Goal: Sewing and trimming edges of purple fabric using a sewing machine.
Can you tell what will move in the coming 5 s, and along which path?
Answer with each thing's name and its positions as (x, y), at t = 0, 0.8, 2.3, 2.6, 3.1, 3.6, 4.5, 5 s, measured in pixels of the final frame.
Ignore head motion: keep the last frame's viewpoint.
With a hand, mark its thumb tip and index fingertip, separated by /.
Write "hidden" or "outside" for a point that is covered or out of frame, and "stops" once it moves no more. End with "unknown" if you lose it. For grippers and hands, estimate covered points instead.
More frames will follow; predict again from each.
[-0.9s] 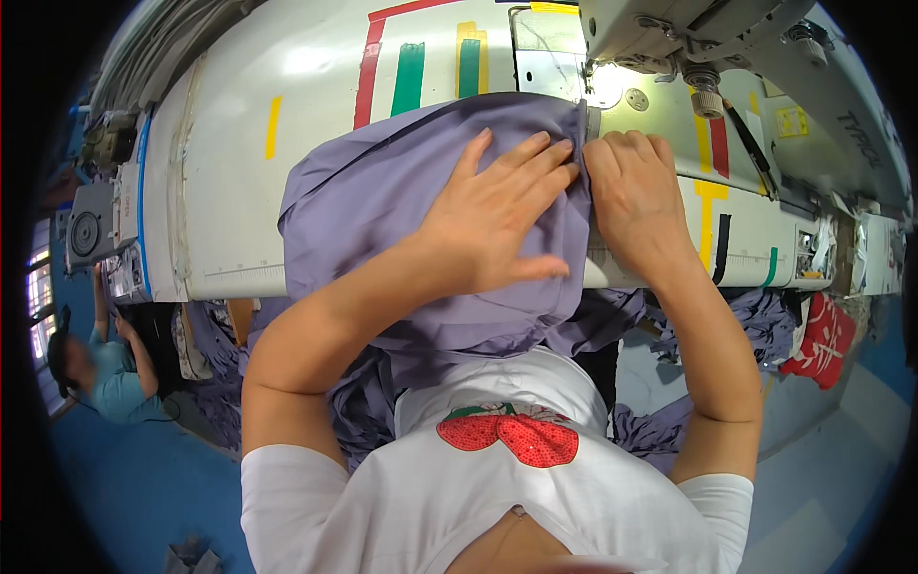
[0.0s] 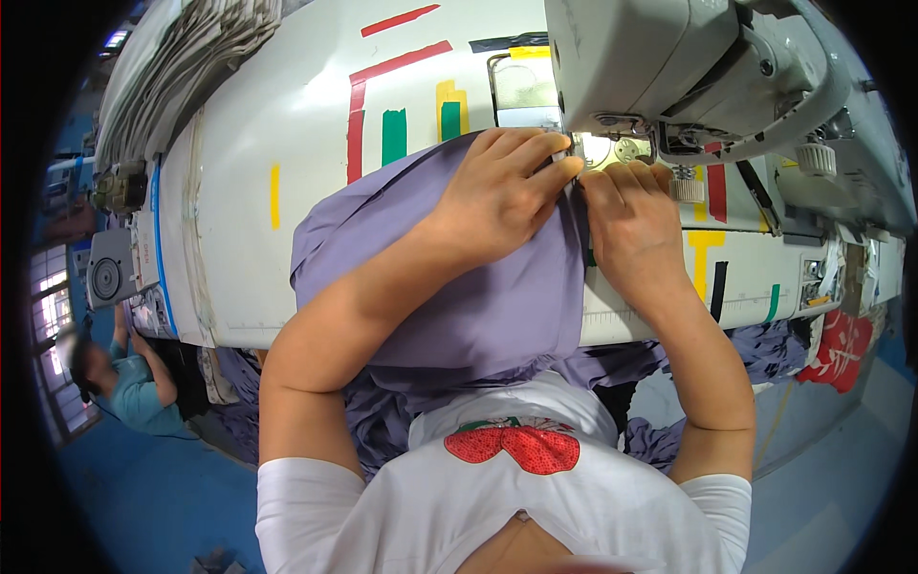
purple fabric piece: (445, 265) (439, 270) (453, 261) (460, 259) (463, 257) (464, 256) (469, 291) (454, 312)
black thread snips: hidden hidden (691, 269) (601, 253) (585, 251) hidden hidden hidden
left hand: (542, 189)/(580, 161) (539, 182)/(576, 155) (572, 235)/(564, 222) (561, 228)/(551, 216) (562, 227)/(556, 219) (541, 268)/(566, 266) (461, 276)/(460, 225) (364, 181)/(346, 144)
right hand: (597, 206)/(594, 186) (584, 258)/(584, 243) (689, 288)/(685, 283) (595, 269)/(624, 264) (579, 265)/(609, 262) (781, 219)/(799, 209) (546, 412)/(539, 396) (538, 441)/(529, 446)

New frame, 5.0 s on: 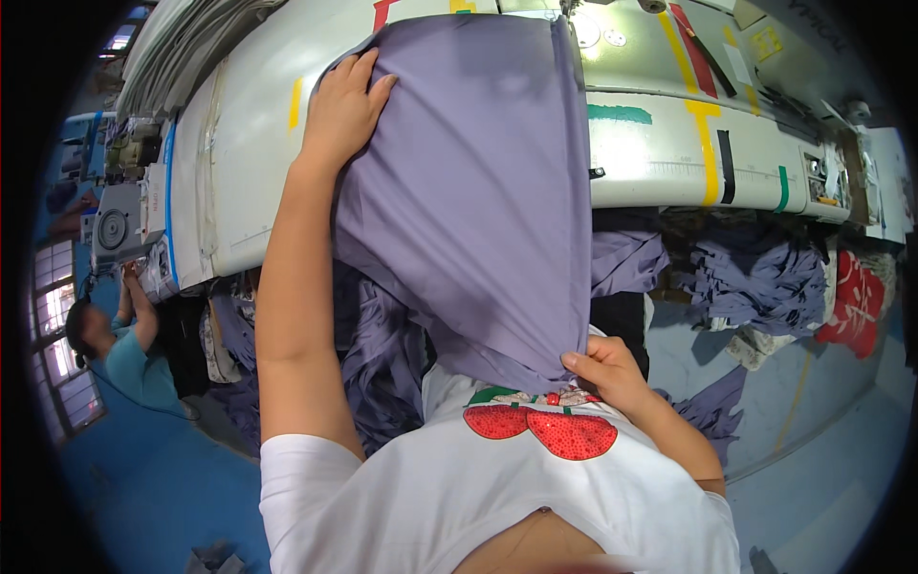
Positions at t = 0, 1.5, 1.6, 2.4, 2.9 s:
purple fabric piece: (470, 187) (472, 197) (472, 197) (443, 164) (437, 163)
left hand: (387, 80)/(372, 51) (497, 91)/(494, 87) (519, 103)/(516, 97) (519, 128)/(524, 86) (520, 131)/(530, 81)
right hand: (565, 352)/(554, 362) (561, 354)/(554, 361) (561, 354)/(554, 361) (489, 322)/(486, 304) (572, 107)/(564, 94)

